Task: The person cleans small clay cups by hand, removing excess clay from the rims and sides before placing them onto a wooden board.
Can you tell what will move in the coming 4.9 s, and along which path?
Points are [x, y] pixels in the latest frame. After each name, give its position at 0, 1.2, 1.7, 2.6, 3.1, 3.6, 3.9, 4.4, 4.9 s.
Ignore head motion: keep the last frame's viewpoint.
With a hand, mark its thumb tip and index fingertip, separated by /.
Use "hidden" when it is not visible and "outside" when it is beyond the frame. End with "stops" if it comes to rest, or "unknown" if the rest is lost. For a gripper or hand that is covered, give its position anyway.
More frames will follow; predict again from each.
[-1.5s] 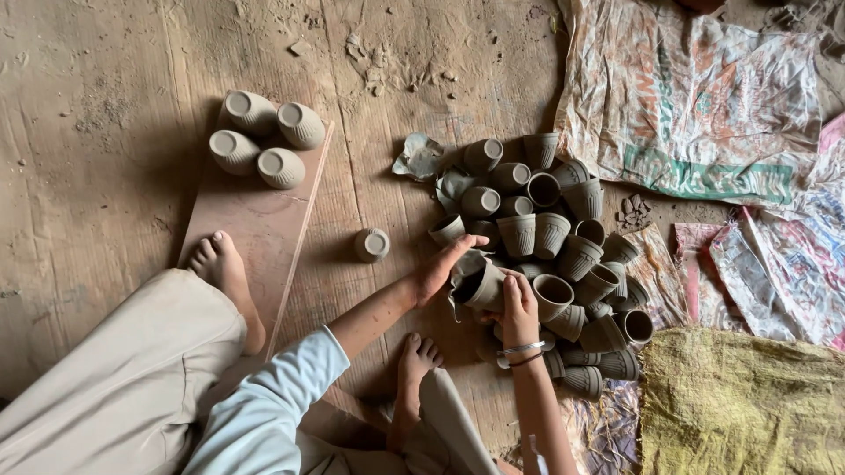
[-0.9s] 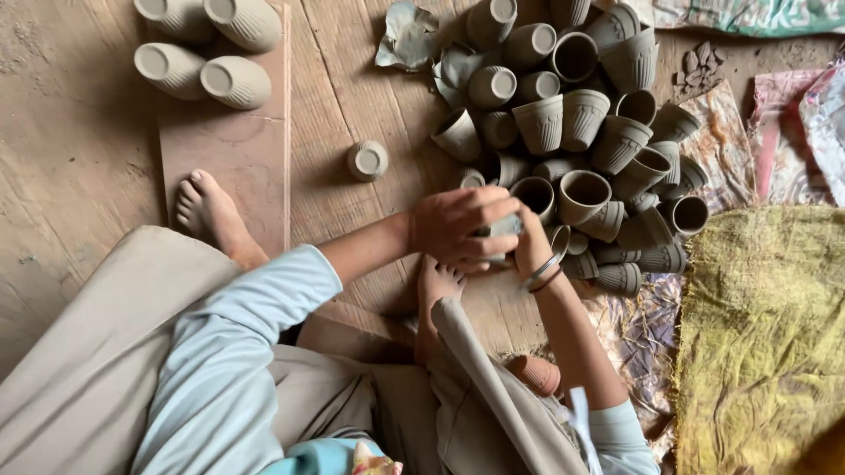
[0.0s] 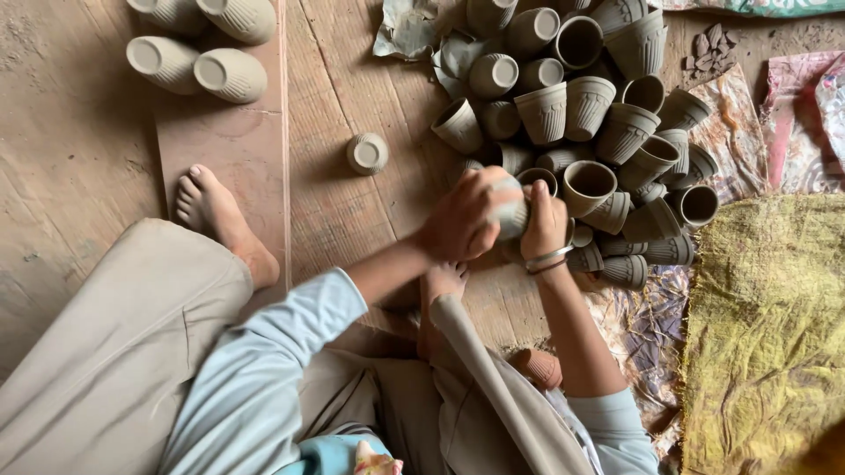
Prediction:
grey scrap of sanding cloth: [507, 208] [502, 226] [495, 116] [460, 173] [448, 183] [376, 152] [340, 137] [435, 148] [483, 176]
grey clay cup: [518, 211] [506, 224] [531, 195] [804, 294] [715, 260] [711, 262] stops
grey clay cup: [367, 153] [367, 153] [367, 153] [367, 153] [367, 153] [380, 139] [367, 139] [460, 138] [586, 170]
left hand: [492, 219]/[510, 193] [496, 229]/[508, 207] [491, 101]/[490, 56] [469, 152]/[473, 133] [457, 161]/[460, 145] [412, 155]/[401, 125] [385, 157]/[383, 128] [444, 146]/[446, 113] [483, 131]/[516, 128]
right hand: [528, 192]/[512, 195] [518, 202]/[505, 201] [567, 176]/[547, 184] [820, 314]/[785, 287] [704, 246]/[738, 259] [693, 210]/[755, 218] [637, 143]/[705, 115] [474, 188]/[484, 146] [623, 177]/[573, 140]

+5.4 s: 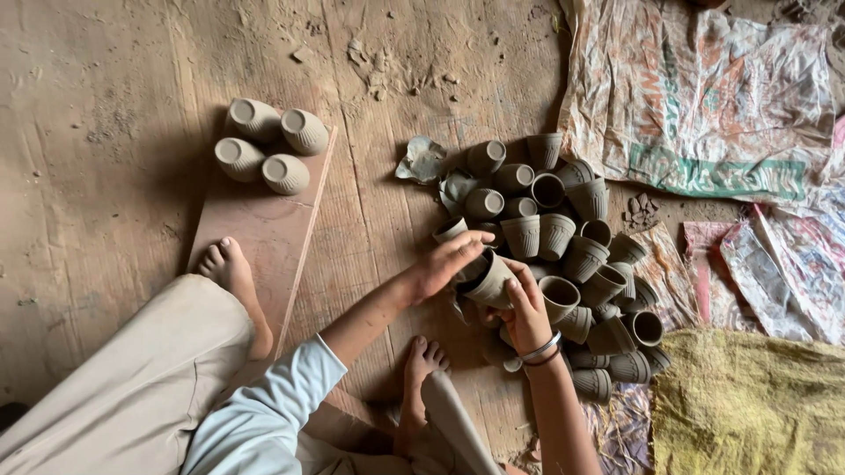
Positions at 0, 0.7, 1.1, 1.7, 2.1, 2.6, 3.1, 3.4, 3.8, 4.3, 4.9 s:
grey scrap of sanding cloth: [465, 280] [510, 298] [491, 286] [502, 306] [481, 306] [480, 298] [495, 324] [499, 293] [447, 312] [413, 234] [277, 172]
grey clay cup: [490, 280] [512, 299] [500, 288] [507, 318] [494, 298] [495, 297] [490, 348] [509, 296] [665, 409] [661, 395] hidden
grey clay cup: [284, 173] [284, 173] [284, 173] [284, 173] [284, 173] [284, 173] [284, 173] [284, 173] [284, 173] [284, 173] [266, 171]
left hand: [475, 240]/[492, 237] [510, 333]/[524, 287] [484, 286]/[496, 271] [493, 333]/[511, 318] [491, 283]/[496, 271] [502, 312]/[506, 294] [491, 355]/[512, 351] [499, 290]/[512, 280] [450, 287]/[468, 304] [410, 213]/[420, 208] [286, 175]/[263, 161]
right hand: [513, 279]/[500, 263] [518, 286]/[497, 291] [515, 270]/[504, 275] [499, 293]/[486, 295] [512, 285]/[502, 278] [500, 287]/[502, 286] [477, 314]/[465, 314] [523, 276]/[524, 282] [678, 433]/[656, 404] [655, 399]/[639, 390] [624, 321]/[651, 308]

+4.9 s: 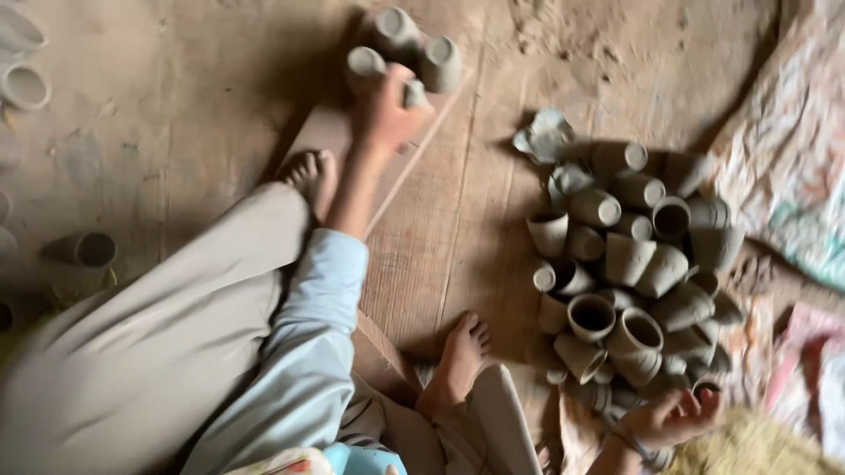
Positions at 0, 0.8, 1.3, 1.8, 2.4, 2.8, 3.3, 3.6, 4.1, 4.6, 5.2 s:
grey scrap of sanding cloth: [413, 94] [467, 249] [468, 252] [469, 255] [489, 291] [505, 327] [484, 291] [458, 299] [476, 292] [484, 279] [474, 296]
grey clay cup: [403, 87] [474, 239] [423, 241] [402, 234] stops
grey clay cup: hidden [505, 228] [580, 256] [514, 285] [502, 294] [511, 314] [496, 295] [477, 299] [483, 294] [493, 290] [487, 299]
left hand: [420, 101]/[405, 76] [473, 228]/[474, 222] [435, 239]/[435, 219] [469, 233]/[484, 229] [492, 260]/[510, 253] [506, 336]/[516, 300] [483, 282]/[495, 260] [471, 264]/[484, 273] [477, 289]/[488, 262] [483, 273]/[498, 261] [474, 269]/[496, 280]
right hand: [677, 395]/[713, 398] [525, 226]/[532, 206] [614, 254]/[606, 237] [545, 283]/[522, 268] [511, 278]/[505, 277] [523, 279]/[502, 292] [507, 276]/[502, 281] [472, 293]/[494, 292] [497, 270]/[494, 280] [506, 270]/[501, 278] [487, 293]/[501, 296]

